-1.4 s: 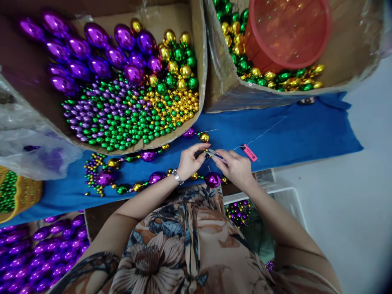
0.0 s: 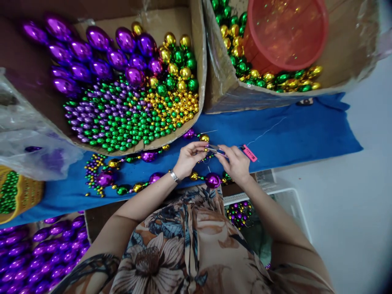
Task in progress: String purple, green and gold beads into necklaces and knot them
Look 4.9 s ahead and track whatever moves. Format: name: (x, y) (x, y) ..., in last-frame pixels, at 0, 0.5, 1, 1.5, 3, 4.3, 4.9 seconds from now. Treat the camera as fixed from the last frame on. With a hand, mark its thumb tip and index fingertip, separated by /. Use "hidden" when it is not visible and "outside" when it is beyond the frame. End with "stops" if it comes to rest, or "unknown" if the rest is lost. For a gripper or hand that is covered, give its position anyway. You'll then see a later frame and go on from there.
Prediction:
pink thread snips: (217, 150) (217, 150) (216, 150) (223, 153) (226, 155) hidden hidden
left hand: (209, 154)/(207, 144) (209, 154)/(207, 145) (209, 154)/(207, 145) (208, 152)/(209, 145) (205, 153)/(211, 145) (205, 148)/(204, 147) (197, 151)/(198, 150)
right hand: (217, 155)/(218, 146) (217, 154)/(217, 146) (216, 155)/(215, 147) (220, 158)/(220, 151) (215, 153)/(214, 152) (218, 144)/(214, 145) (210, 148)/(210, 149)

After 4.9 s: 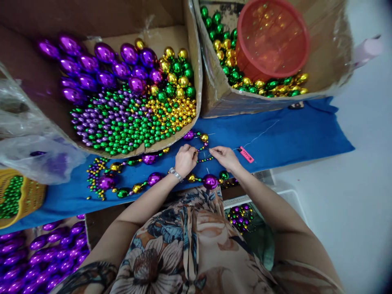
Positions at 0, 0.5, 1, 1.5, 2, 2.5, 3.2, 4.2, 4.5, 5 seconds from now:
pink thread snips: hidden hidden (216, 142) (198, 151) (196, 154) (199, 152) (209, 149) (240, 154) (241, 151) (238, 154)
purple, green and gold bead necklace: (206, 160) (204, 163) (204, 164) (201, 165) (201, 165) (199, 164) (201, 164) (207, 160) stops
right hand: (209, 150)/(209, 152) (207, 151)/(208, 152) (215, 147)/(216, 141) (199, 154)/(198, 152) (201, 154)/(199, 152) (204, 149)/(203, 148) (202, 149)/(199, 145) (240, 158)/(242, 152) (242, 156)/(244, 149) (236, 157)/(240, 150)

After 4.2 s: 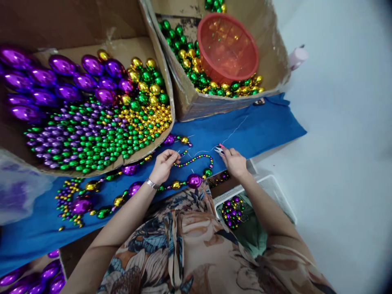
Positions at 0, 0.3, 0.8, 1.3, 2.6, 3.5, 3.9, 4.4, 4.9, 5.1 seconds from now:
purple, green and gold bead necklace: (190, 162) (191, 161) (191, 160) (191, 161) (183, 162) stops
right hand: (221, 155)/(222, 149) (222, 153)/(223, 147) (217, 154)/(220, 148) (210, 144)/(212, 144) (184, 160)/(180, 151) (181, 159)/(184, 160) (184, 157)/(184, 152) (181, 153)/(179, 155) stops

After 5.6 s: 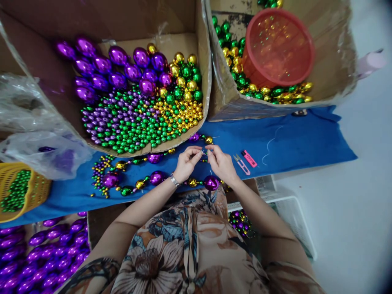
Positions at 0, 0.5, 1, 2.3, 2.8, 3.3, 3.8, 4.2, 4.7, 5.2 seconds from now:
pink lighter: (249, 158) (249, 158) (249, 158) (252, 152) (243, 155) (219, 154) (214, 160) (222, 154) (220, 155) (218, 152)
purple, green and gold bead necklace: (204, 159) (204, 160) (204, 160) (219, 160) (215, 162) (209, 162) (206, 164) (207, 163) (210, 164) (211, 164)
left hand: (202, 153)/(202, 154) (203, 156)/(203, 156) (204, 158)/(205, 157) (207, 156)/(205, 154) (208, 157)/(206, 157) (208, 159)/(207, 158) (210, 162)/(210, 159) (210, 159)/(209, 157) stops
right hand: (209, 152)/(205, 148) (203, 152)/(203, 151) (204, 152)/(205, 151) (242, 150)/(240, 148) (236, 156)/(236, 151) (215, 155)/(212, 158) (211, 158)/(209, 158) (211, 154)/(211, 153) (219, 150)/(217, 159) (217, 150)/(216, 158)

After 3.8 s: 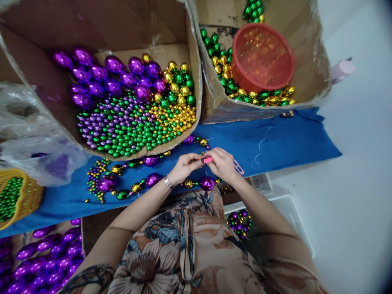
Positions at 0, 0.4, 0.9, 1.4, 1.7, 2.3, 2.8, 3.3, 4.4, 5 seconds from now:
pink lighter: (208, 160) (215, 153) (213, 155) (212, 152) (211, 151) (212, 156) (208, 159) (239, 148) (242, 151) (242, 151)
purple, green and gold bead necklace: (202, 164) (202, 163) (205, 165) (205, 165) (205, 164) (203, 165) (201, 165) (206, 164) (196, 168) (191, 169)
left hand: (205, 162)/(205, 160) (204, 159)/(204, 158) (204, 160)/(203, 158) (204, 160)/(203, 157) (204, 160)/(203, 158) (202, 159)/(202, 158) (202, 159)/(200, 160) (200, 165)/(199, 166) (186, 162)/(186, 162) (182, 160)/(184, 151)
right hand: (206, 159)/(204, 159) (206, 155)/(206, 154) (213, 150)/(212, 160) (211, 151)/(211, 159) (209, 151)/(210, 158) (204, 158)/(202, 153) (204, 160)/(203, 159) (238, 151)/(239, 148) (188, 154)/(190, 139) (192, 163)/(192, 148)

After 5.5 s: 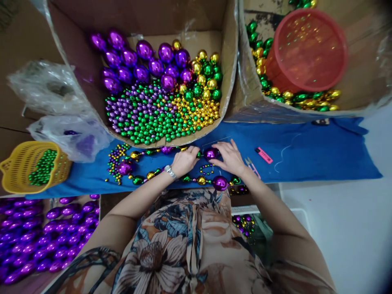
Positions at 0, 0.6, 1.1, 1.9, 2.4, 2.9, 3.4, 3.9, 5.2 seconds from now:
purple, green and gold bead necklace: (205, 167) (208, 166) (210, 166) (205, 168) (205, 168) (205, 168) (205, 168) (205, 168) (213, 166)
long beading needle: (213, 143) (211, 141) (213, 148) (221, 139) (199, 150) (194, 152) (195, 154) (206, 147) (276, 122)
gold bead: hidden hidden hidden hidden (188, 153) (178, 145) (183, 152) (213, 154) (264, 135)
left hand: (198, 159)/(199, 152) (198, 158)/(200, 150) (208, 152)/(210, 149) (190, 166)/(192, 165) (191, 155)/(192, 151) (177, 144)/(179, 141) (181, 147)/(182, 142) (204, 162)/(205, 152) (202, 151)/(202, 153)
right hand: (211, 158)/(212, 146) (215, 142)/(216, 141) (219, 146)/(217, 147) (213, 151)/(211, 149) (212, 160)/(207, 157) (211, 161)/(207, 158) (210, 160)/(206, 157) (217, 159)/(212, 157) (258, 139)/(256, 141)

